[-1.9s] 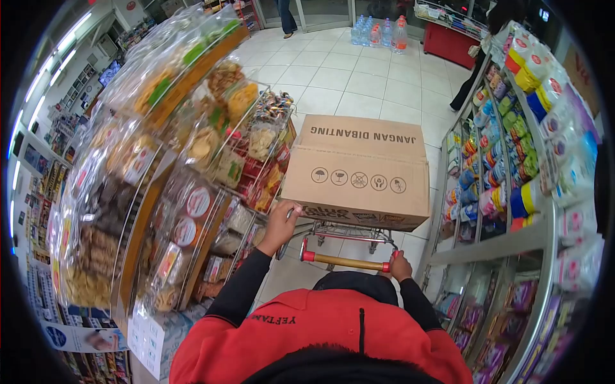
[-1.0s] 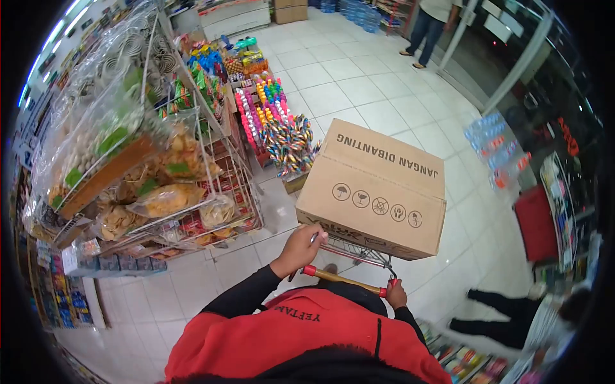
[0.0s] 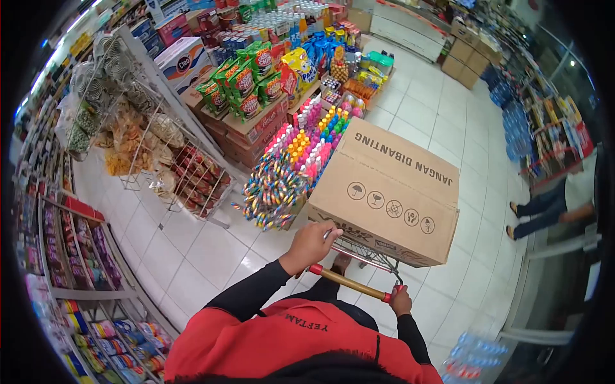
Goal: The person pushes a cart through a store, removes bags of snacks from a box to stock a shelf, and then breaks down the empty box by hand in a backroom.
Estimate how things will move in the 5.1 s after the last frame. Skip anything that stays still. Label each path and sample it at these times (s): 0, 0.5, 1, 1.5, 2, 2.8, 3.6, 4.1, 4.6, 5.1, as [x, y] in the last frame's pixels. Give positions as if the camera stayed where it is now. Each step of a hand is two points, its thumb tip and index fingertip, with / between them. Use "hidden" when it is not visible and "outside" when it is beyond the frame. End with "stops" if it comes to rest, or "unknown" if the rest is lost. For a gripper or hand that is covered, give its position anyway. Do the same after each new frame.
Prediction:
metal shopping cart with red and gold handle: [363, 263] [385, 198] [400, 173] [369, 179] [377, 184] stops
brown cardboard box printed JANGAN DIBANTING: [389, 192] [389, 148] [383, 135] [372, 141] [372, 152] [377, 165] [383, 136] [379, 126] [368, 123] [371, 137]
left hand: [339, 233]/[333, 236] [386, 143]/[376, 146] [374, 122]/[368, 128] [340, 115]/[328, 115] [421, 100]/[412, 99] [415, 131]/[412, 123] [391, 104]/[388, 105] [359, 49]/[354, 49] [338, 49]/[331, 38] [341, 47]/[335, 36]
right hand: [393, 290]/[401, 290] [431, 220]/[436, 220] [477, 142]/[474, 137] [457, 111]/[449, 104] [459, 114]/[458, 113] [394, 83]/[392, 85] [416, 53]/[408, 54] [418, 54]/[413, 54] [413, 62]/[411, 66] [403, 82]/[403, 88]

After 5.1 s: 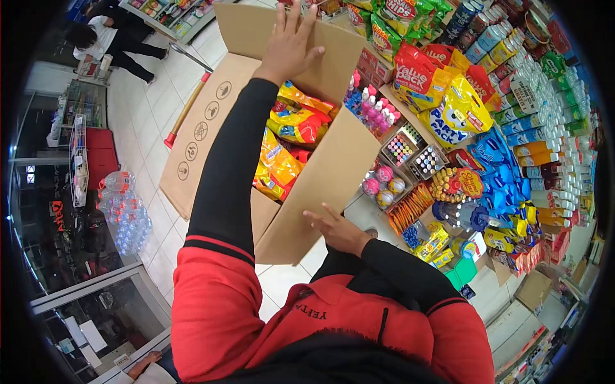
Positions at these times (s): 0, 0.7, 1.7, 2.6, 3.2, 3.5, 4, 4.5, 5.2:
brown cardboard box printed JANGAN DIBANTING: [279, 149] [269, 147] [245, 148] [237, 136] stops
red and yellow Value Pack biscuit bag: hidden hidden hidden [278, 94] [396, 121] [425, 161] [458, 209] [508, 235] [550, 174]
yellow Party Pack snack bag: [457, 113] [457, 113] [457, 113] [457, 113] [457, 113] [457, 113] [457, 113] [461, 117] [450, 129]
left hand: [321, 39]/[317, 8] [278, 85]/[269, 49] [165, 102]/[152, 87] [224, 124]/[195, 99] [352, 56]/[351, 67] [421, 97]/[414, 107] [474, 209]/[479, 198] [479, 107]/[485, 97] [473, 111]/[475, 111]
right hand: [327, 234]/[314, 226] [287, 191]/[286, 187] [292, 151]/[291, 147] outside [502, 173]/[505, 174] [482, 217]/[484, 219] [501, 239]/[516, 219] [539, 249]/[542, 242] [581, 181]/[582, 177]

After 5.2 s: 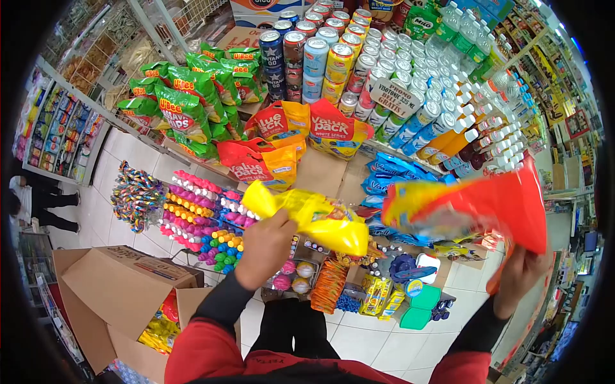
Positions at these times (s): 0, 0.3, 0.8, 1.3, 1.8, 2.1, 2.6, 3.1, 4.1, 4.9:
red and yellow Value Pack biscuit bag: [466, 206] [368, 135] [336, 144] [326, 147] [328, 153] stops
yellow Party Pack snack bag: [307, 217] [263, 258] [271, 278] [275, 282] [312, 266] [316, 289] [314, 286] [313, 256] [261, 171] [259, 178]
left hand: [285, 233]/[288, 232] [242, 278]/[247, 269] [248, 297]/[252, 289] [255, 303]/[258, 297] [265, 278]/[251, 256] [236, 188]/[251, 189] unknown
right hand: [522, 232]/[525, 219] [396, 137]/[395, 130] [341, 143]/[339, 140] [318, 153]/[327, 132] [328, 306]/[337, 303] [332, 320]/[341, 319] [326, 311]/[327, 307] [332, 285]/[331, 278] [266, 173]/[273, 161] [282, 202]/[292, 188]

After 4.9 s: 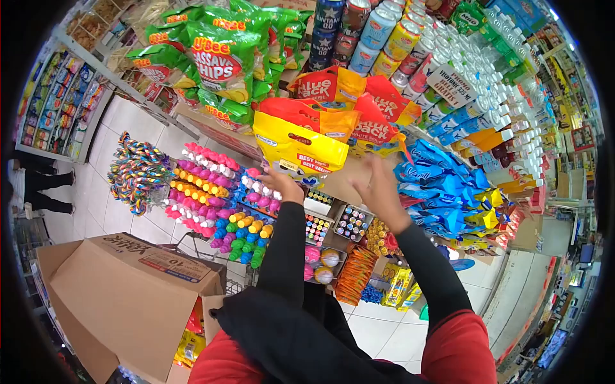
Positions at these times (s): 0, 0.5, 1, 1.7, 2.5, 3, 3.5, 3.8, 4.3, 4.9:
red and yellow Value Pack biscuit bag: hidden hidden hidden [127, 279] outside [484, 309] [444, 305] [422, 315] [434, 311] [424, 318]
left hand: [265, 169]/[261, 176] [347, 306]/[329, 288] [305, 380]/[299, 362] [143, 295]/[143, 298] unknown

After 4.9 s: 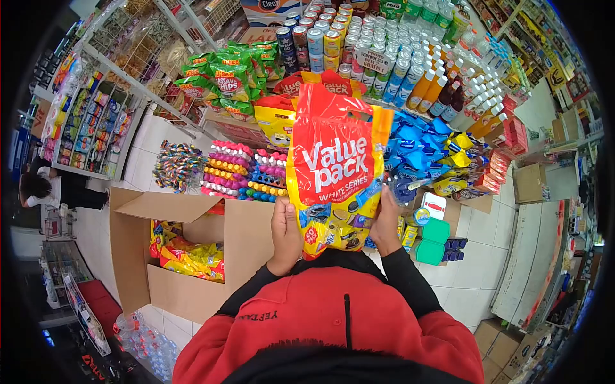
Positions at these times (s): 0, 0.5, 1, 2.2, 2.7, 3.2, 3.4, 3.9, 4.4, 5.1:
red and yellow Value Pack biscuit bag: [336, 171] [315, 172] [358, 212] [337, 112] [337, 124] stops
red and yellow Value Pack biscuit bag: hidden hidden hidden hidden hidden hidden hidden [186, 254] [180, 252] [199, 201]
left hand: [289, 204]/[297, 209] [259, 195]/[263, 189] [290, 247]/[270, 236] [251, 242]/[219, 226] [249, 239]/[219, 225] [239, 237]/[224, 228] [228, 236]/[226, 233] [187, 250]/[179, 258] [173, 257]/[175, 260] [145, 228]/[151, 211]
right hand: [382, 190]/[373, 183] [357, 173]/[360, 168] [393, 199]/[388, 185] [338, 98]/[341, 95] [339, 109]/[338, 109] [334, 114]/[333, 101] [318, 153]/[315, 141] [338, 210]/[333, 202] [326, 222]/[322, 215] [263, 242]/[259, 209]

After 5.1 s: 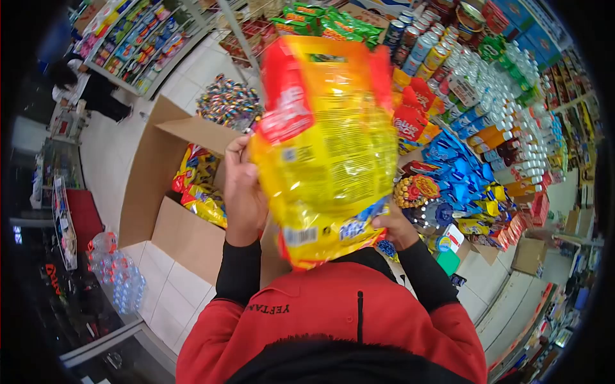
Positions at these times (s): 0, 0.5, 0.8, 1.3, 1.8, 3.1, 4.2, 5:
red and yellow Value Pack biscuit bag: [325, 154] [441, 161] [423, 167] [414, 191] [447, 192] [409, 158] [396, 143] [393, 133]
left hand: [245, 159]/[255, 139] [368, 180]/[366, 171] [361, 193]/[365, 190] [391, 147]/[393, 153] [433, 206]/[431, 174] [405, 108]/[401, 95] [333, 191]/[325, 178] [299, 217]/[289, 198]
right hand: [371, 223]/[362, 186] [431, 228]/[440, 204] [428, 235]/[441, 208] [417, 242]/[431, 213] [480, 193]/[504, 195] [419, 153]/[415, 151] [408, 138]/[403, 134] [417, 133]/[406, 137]

